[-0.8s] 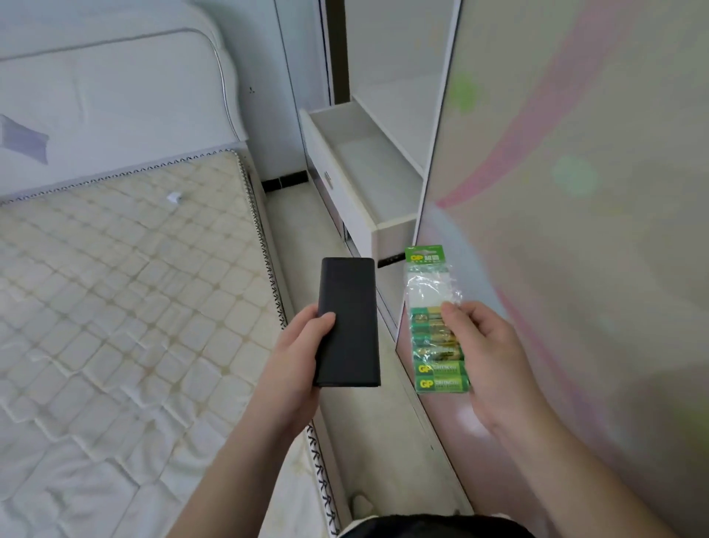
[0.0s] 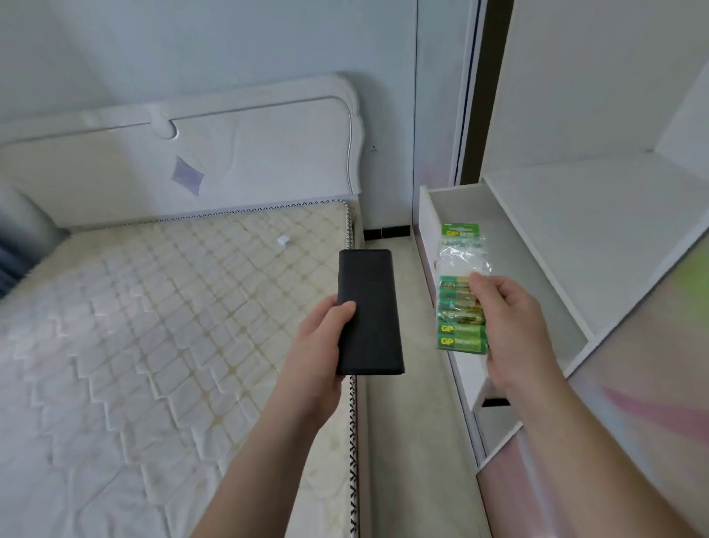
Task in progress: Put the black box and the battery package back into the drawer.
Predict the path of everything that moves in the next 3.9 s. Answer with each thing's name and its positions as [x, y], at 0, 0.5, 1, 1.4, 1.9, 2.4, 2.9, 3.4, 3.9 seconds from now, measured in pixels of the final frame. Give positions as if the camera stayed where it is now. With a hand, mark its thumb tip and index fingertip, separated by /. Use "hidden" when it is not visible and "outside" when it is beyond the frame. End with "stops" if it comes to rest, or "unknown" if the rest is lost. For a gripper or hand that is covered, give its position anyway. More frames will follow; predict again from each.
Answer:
black rectangular box: [369, 312] [371, 233] [400, 175] [463, 179] [483, 180] [492, 187] [482, 208] [473, 218] [483, 243]
green battery package: [462, 288] [438, 218] [439, 164] [495, 157] [498, 135] [494, 123] [486, 132] [475, 141] [499, 194]
left hand: [353, 306]/[371, 296] [359, 234]/[374, 228] [395, 176]/[406, 177] [457, 178]/[469, 181] [480, 179]/[490, 181] [497, 186]/[502, 190] [485, 207]/[491, 214] [480, 220]/[481, 226] [488, 244]/[485, 249]
right hand: [469, 272]/[459, 284] [446, 215]/[439, 225] [458, 184]/[452, 194] [513, 193]/[506, 204] [526, 198]/[516, 204] [522, 214]/[511, 219] [505, 232]/[495, 239] [492, 248]/[482, 251] [511, 282]/[504, 289]

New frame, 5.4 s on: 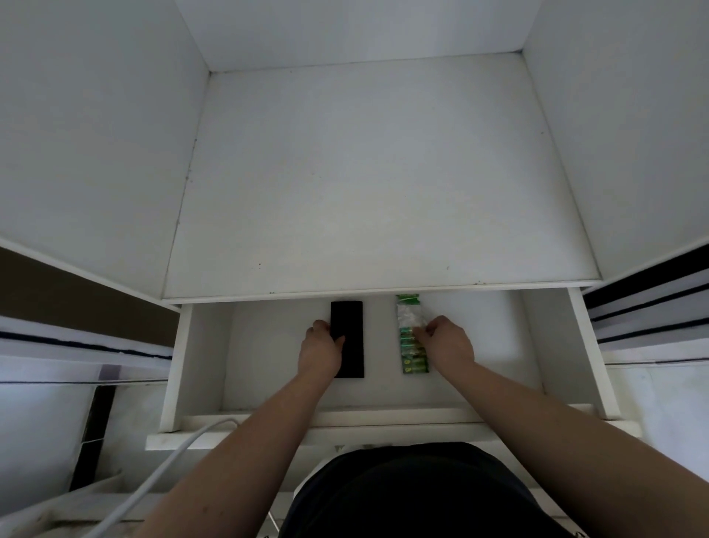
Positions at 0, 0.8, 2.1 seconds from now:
green battery package: [412, 333] [364, 351] [364, 351]
white wooden drawer: [383, 364] [378, 370] [372, 317]
left hand: [340, 336]/[324, 330] [346, 440]/[352, 404] [304, 389]/[303, 344]
right hand: [417, 327]/[429, 331] [413, 450]/[412, 419] [413, 373]/[415, 340]

